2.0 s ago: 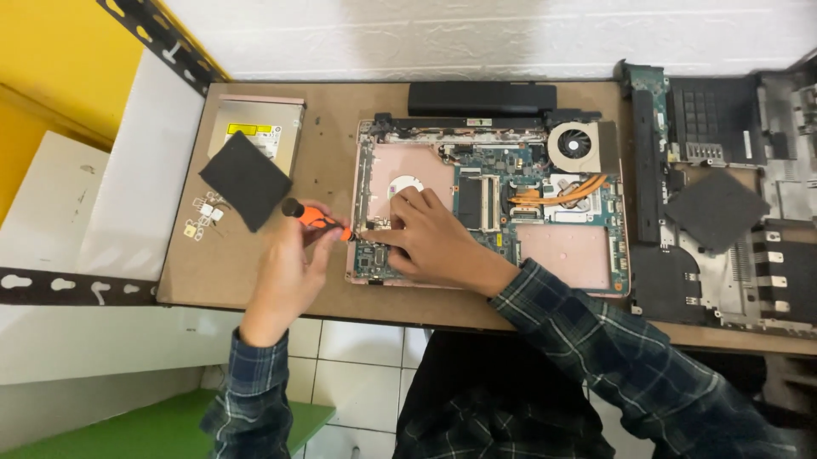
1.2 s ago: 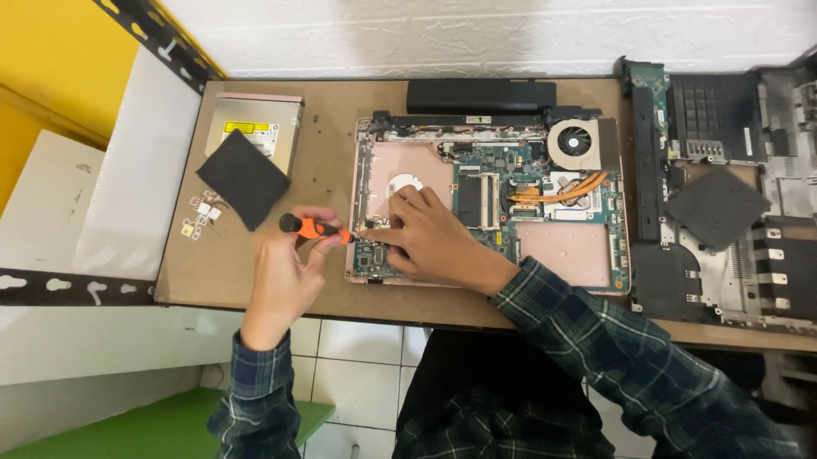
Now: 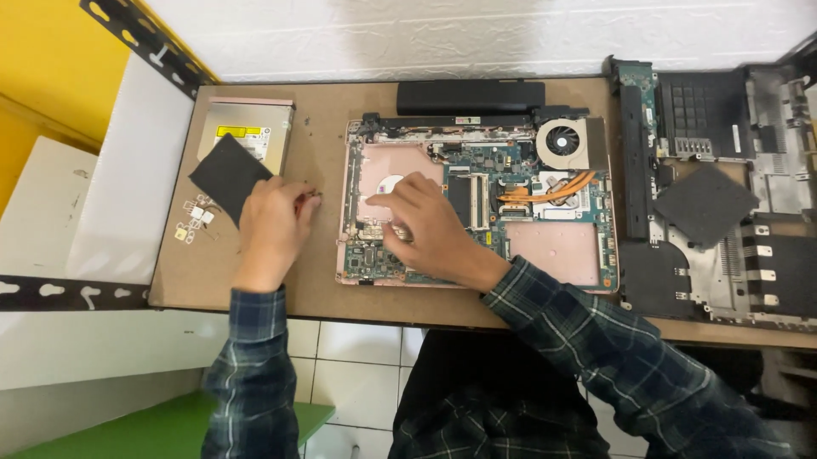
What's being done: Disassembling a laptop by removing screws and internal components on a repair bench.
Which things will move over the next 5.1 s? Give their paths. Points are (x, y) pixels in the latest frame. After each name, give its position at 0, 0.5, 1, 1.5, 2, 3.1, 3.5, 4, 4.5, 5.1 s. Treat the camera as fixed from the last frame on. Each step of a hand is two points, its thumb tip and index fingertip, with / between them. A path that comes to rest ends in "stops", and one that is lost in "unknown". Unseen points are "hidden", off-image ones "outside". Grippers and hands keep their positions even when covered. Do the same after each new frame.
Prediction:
left hand: (315, 204)/(312, 196) (322, 199)/(316, 199) (315, 214)/(313, 213) (319, 208)/(313, 209) (317, 209)/(316, 207) (342, 248)/(343, 250) stops
right hand: (389, 226)/(365, 206) (404, 199)/(387, 194) (410, 191)/(392, 189) (412, 189)/(393, 185) (439, 238)/(427, 235) (419, 278)/(413, 274) (405, 287)/(394, 282) (425, 273)/(403, 268) (496, 301)/(482, 284) (512, 288)/(511, 256)

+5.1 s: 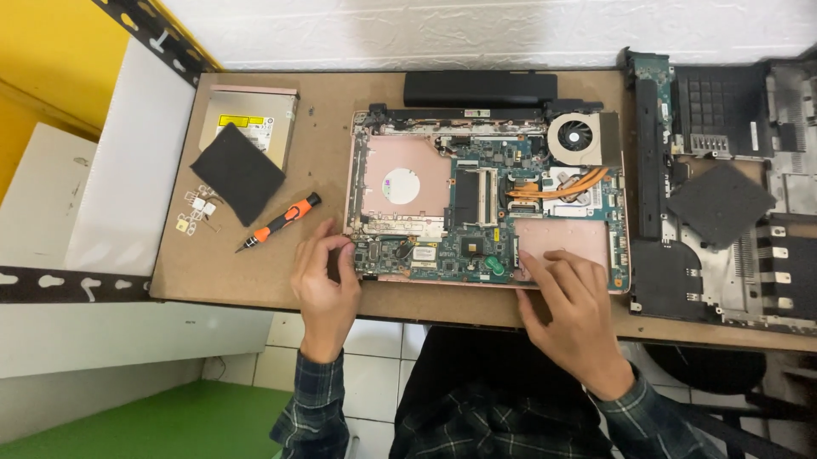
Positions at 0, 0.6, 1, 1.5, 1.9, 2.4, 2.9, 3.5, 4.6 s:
left hand: (345, 246)/(349, 245) (346, 249)/(348, 247) (346, 250)/(349, 248) (346, 250)/(349, 248) (339, 219)/(344, 220) (354, 192)/(359, 196) (365, 160)/(371, 160) (351, 209)/(355, 207) (335, 225)/(338, 224)
right hand: (522, 288)/(522, 255) (525, 292)/(520, 266) (526, 290)/(518, 268) (527, 289)/(519, 266) (527, 291)/(517, 269) (530, 289)/(520, 270) (528, 290)/(523, 270) (583, 270)/(580, 248) (611, 235)/(599, 225)

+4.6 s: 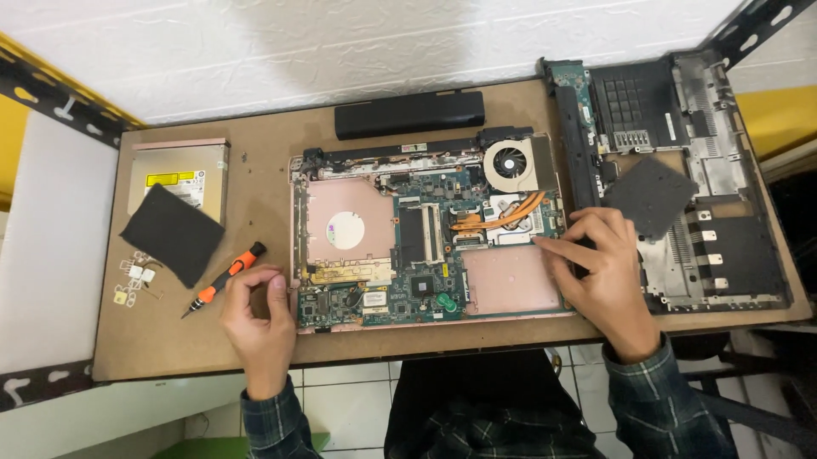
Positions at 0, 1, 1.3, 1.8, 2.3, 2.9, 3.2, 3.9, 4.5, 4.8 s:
left hand: (275, 279)/(278, 277) (282, 278)/(285, 278) (287, 278)/(290, 276) (290, 278)/(294, 276) (289, 277)/(291, 275) (304, 263)/(306, 263) (472, 272)/(474, 268) (522, 304)/(526, 299) (544, 199)/(540, 203) (558, 190)/(550, 199)
right hand: (548, 247)/(535, 240) (539, 246)/(564, 211) (544, 227)/(562, 213) (562, 227)/(567, 212) (555, 227)/(558, 206) (559, 224)/(557, 201) (559, 253)/(553, 245) (526, 304)/(521, 304) (609, 226)/(601, 226) (603, 226)/(600, 223)

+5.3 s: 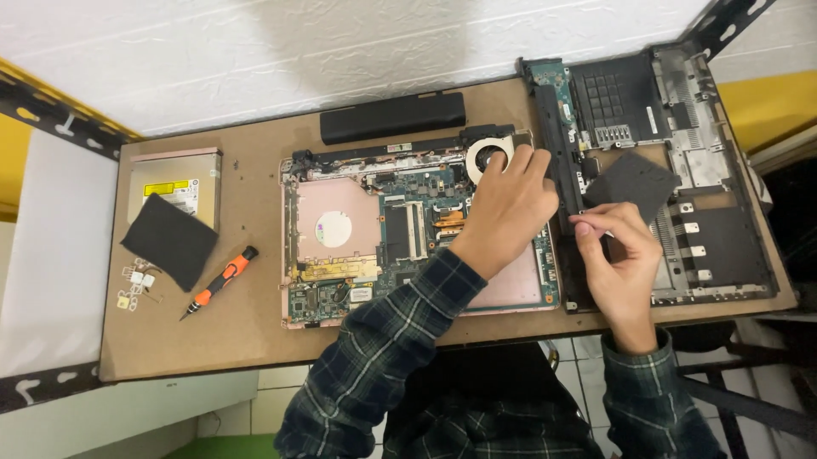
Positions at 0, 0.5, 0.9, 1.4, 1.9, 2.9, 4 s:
left hand: (525, 188)/(531, 202) (524, 189)/(524, 199) (531, 196)/(529, 202) (539, 299)/(531, 300) (544, 302)/(541, 300) (540, 293)/(536, 292) (549, 295)/(541, 305)
right hand: (579, 222)/(573, 217) (577, 223)/(570, 219) (574, 226)/(569, 220) (553, 323)/(562, 293) (548, 315)/(556, 297) stops

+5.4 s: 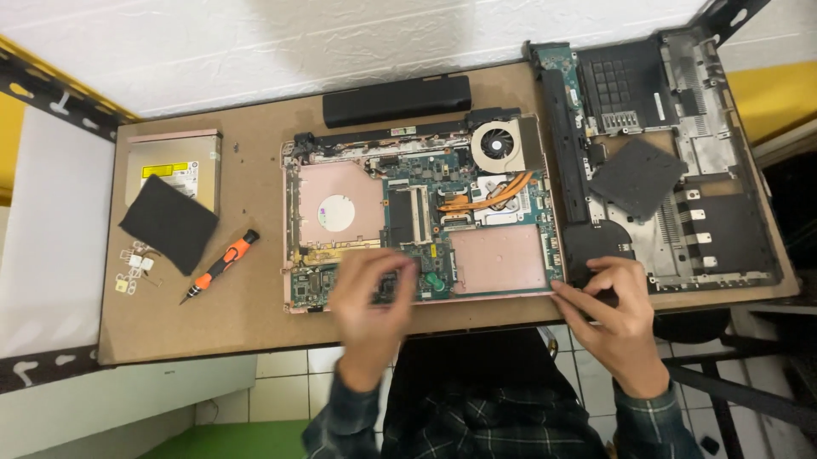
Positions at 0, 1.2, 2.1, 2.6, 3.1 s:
left hand: (410, 266)/(410, 263) (244, 201)/(243, 201) (231, 199)/(230, 202) (247, 205)/(240, 196) (225, 163)/(234, 149)

